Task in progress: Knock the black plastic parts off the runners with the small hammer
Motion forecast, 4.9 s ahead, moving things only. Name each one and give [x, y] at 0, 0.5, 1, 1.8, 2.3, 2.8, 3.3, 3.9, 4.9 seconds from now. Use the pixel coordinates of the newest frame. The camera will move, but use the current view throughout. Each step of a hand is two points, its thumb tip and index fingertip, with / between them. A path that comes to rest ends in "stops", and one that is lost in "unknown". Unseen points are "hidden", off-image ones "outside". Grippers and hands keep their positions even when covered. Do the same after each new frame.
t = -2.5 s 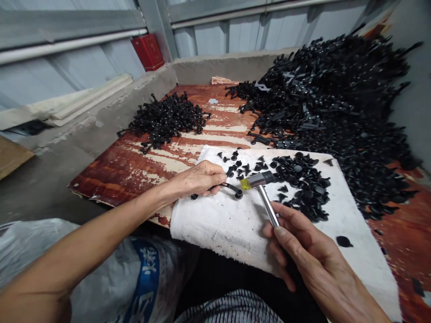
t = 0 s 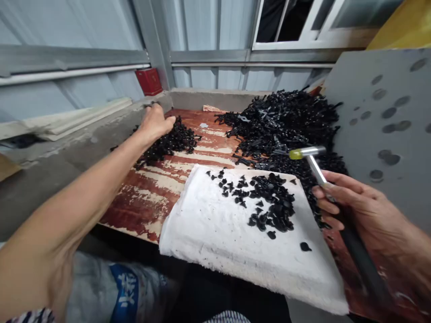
small hammer with yellow tip: [333, 205] [356, 224] [356, 222] [291, 246] [296, 258] [282, 259] [292, 261] [302, 283] [301, 284]
black plastic branched runner: hidden [244, 157] [244, 149] [248, 229] [252, 238] [247, 236] [233, 223] [238, 235] [240, 237]
left hand: [177, 122]/[170, 120] [237, 160]/[242, 159] [247, 156]/[245, 158] [260, 224]/[242, 228] [253, 229]/[233, 255] [254, 229]/[245, 239] [235, 221]/[232, 231] [246, 226]/[239, 239] [252, 231]/[241, 240]
right hand: [319, 180]/[316, 180] [341, 204]/[333, 197] [342, 207]/[339, 212] [271, 235]/[269, 240] [273, 247]/[273, 250] [266, 252]/[261, 252] [295, 269]/[273, 231] [302, 283]/[288, 251] [299, 288]/[286, 251]

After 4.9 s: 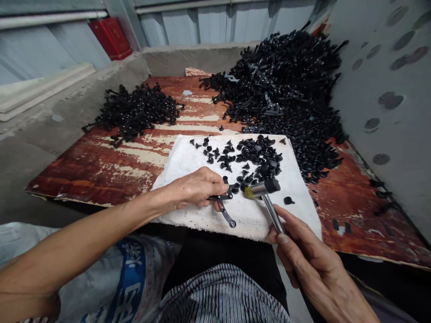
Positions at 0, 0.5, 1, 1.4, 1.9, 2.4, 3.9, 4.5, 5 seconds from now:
small hammer with yellow tip: [279, 231] [282, 217] [279, 211] [283, 214] [286, 216] [270, 209] [281, 219] [293, 201] [287, 199]
black plastic branched runner: [222, 198] [221, 199] [220, 199] [222, 199] [247, 208] [237, 200] [228, 178] [228, 171] [227, 171]
left hand: [234, 191]/[222, 201] [229, 190]/[220, 199] [228, 191]/[219, 200] [229, 194]/[219, 203] [243, 200]/[233, 194] [239, 188]/[237, 186] [231, 173]/[226, 171] stops
right hand: [277, 235]/[268, 206] [283, 229]/[270, 189] [287, 232]/[275, 189] [279, 219]/[263, 196] [264, 203]/[268, 208] [251, 199]/[253, 206] [269, 207]/[266, 212] [288, 207]/[277, 167] [286, 208]/[273, 170]

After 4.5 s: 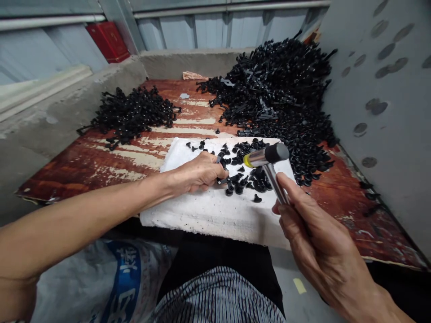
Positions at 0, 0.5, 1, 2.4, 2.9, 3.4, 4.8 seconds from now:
small hammer with yellow tip: [284, 204] [279, 201] [277, 206] [219, 237] [220, 235] hidden [259, 165]
black plastic branched runner: [223, 174] [222, 173] [221, 176] [179, 177] [179, 176] [174, 175] [160, 169]
left hand: [228, 176]/[222, 171] [227, 178]/[220, 173] [227, 177]/[221, 174] [183, 174]/[179, 175] [185, 176]/[175, 172] [179, 174]/[172, 171] [159, 165]/[154, 164]
right hand: [281, 209]/[269, 170] [279, 211]/[265, 173] [276, 214]/[263, 178] [211, 249]/[212, 244] [210, 243]/[211, 238] unknown

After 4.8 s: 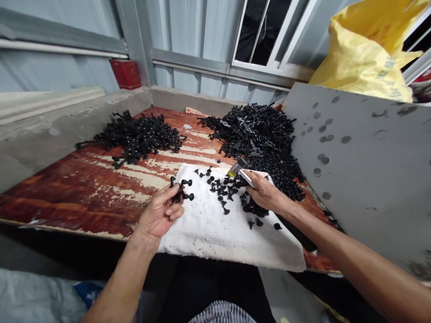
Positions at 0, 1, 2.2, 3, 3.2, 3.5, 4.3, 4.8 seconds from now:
small hammer with yellow tip: [261, 194] [264, 217] [237, 197] [261, 192] [251, 192] [230, 193] [290, 208] [265, 223]
black plastic branched runner: [180, 192] [177, 189] [177, 191] [193, 192] [189, 196] [184, 199] stops
left hand: [177, 187]/[178, 187] [172, 188]/[179, 187] [174, 187]/[180, 187] [198, 186]/[193, 186] [191, 190]/[188, 189] [184, 194]/[186, 192] [181, 196]/[180, 195] [185, 196]/[184, 195]
right hand: [235, 185]/[231, 174] [252, 213]/[234, 202] [225, 195]/[209, 180] [241, 184]/[237, 170] [234, 185]/[230, 170] [212, 184]/[206, 168] [266, 198]/[262, 182] [243, 214]/[234, 196]

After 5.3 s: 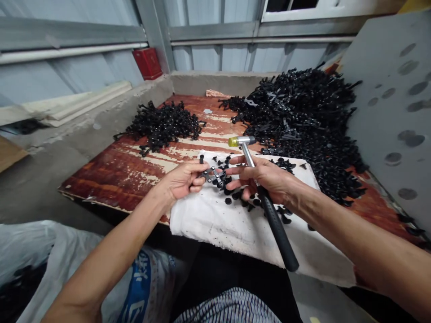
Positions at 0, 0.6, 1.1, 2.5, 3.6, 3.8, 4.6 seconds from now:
small hammer with yellow tip: [260, 188] [256, 189] [260, 193] [262, 203] [249, 203] [254, 205] [253, 205]
black plastic branched runner: [209, 175] [192, 177] [197, 187] [196, 191] [198, 193] stops
left hand: [211, 169]/[206, 168] [191, 171]/[191, 169] [202, 179]/[194, 177] [201, 185]/[194, 183] [204, 187]/[197, 185] [207, 188]/[198, 187] [205, 188]/[195, 189]
right hand: [234, 179]/[233, 162] [235, 182]/[226, 164] [238, 186]/[227, 167] [240, 198]/[228, 176] [230, 200]/[217, 179] [231, 198]/[222, 178] [234, 196]/[222, 174]

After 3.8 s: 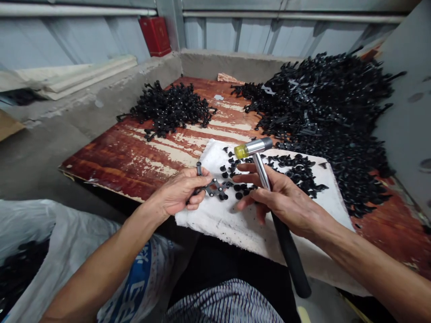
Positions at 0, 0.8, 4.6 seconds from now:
small hammer with yellow tip: [272, 203] [270, 203] [296, 251]
black plastic branched runner: [210, 187] [208, 187] [218, 199]
left hand: [219, 180]/[209, 178] [216, 179]/[206, 180] [227, 187]/[216, 198]
right hand: [247, 193]/[235, 171] [249, 192]/[235, 167] [290, 260]/[281, 232]

